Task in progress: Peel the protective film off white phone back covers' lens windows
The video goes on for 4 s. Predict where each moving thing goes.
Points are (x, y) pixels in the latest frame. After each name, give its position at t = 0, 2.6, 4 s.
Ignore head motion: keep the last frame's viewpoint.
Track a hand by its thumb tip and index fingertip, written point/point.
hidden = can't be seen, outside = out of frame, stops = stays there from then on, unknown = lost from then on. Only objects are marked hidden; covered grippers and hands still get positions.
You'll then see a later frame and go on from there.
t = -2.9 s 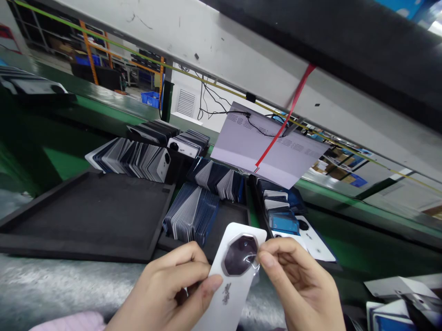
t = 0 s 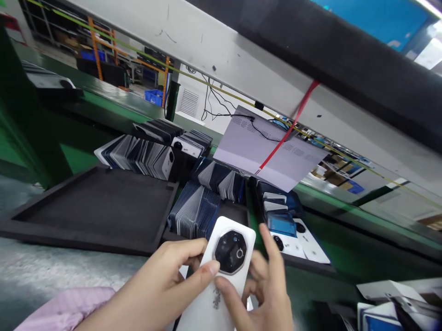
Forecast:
white phone back cover: (218, 289) (230, 286) (231, 285)
right hand: (222, 265)/(260, 227) (250, 264)/(256, 254) (256, 265)/(255, 277)

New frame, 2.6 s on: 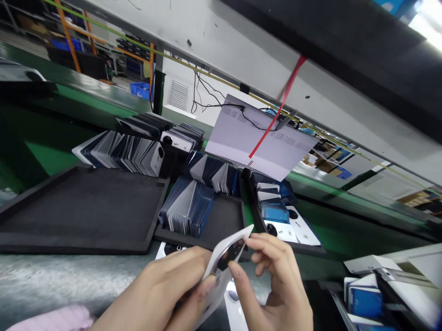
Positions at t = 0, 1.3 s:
right hand: (240, 255)/(246, 245) (247, 255)/(245, 267)

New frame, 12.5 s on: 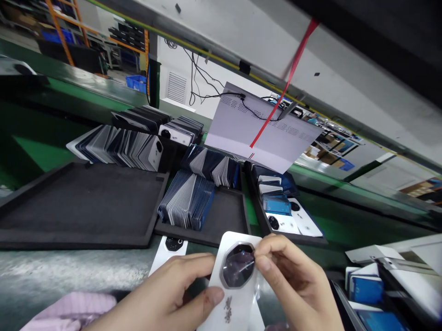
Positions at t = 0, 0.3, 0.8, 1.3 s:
left hand: (223, 285)/(253, 298) (231, 301)/(246, 285) (218, 299)/(242, 311) (215, 293)/(249, 293)
right hand: (252, 249)/(252, 269) (252, 247)/(253, 267) (250, 246)/(251, 264) (245, 266)/(241, 268)

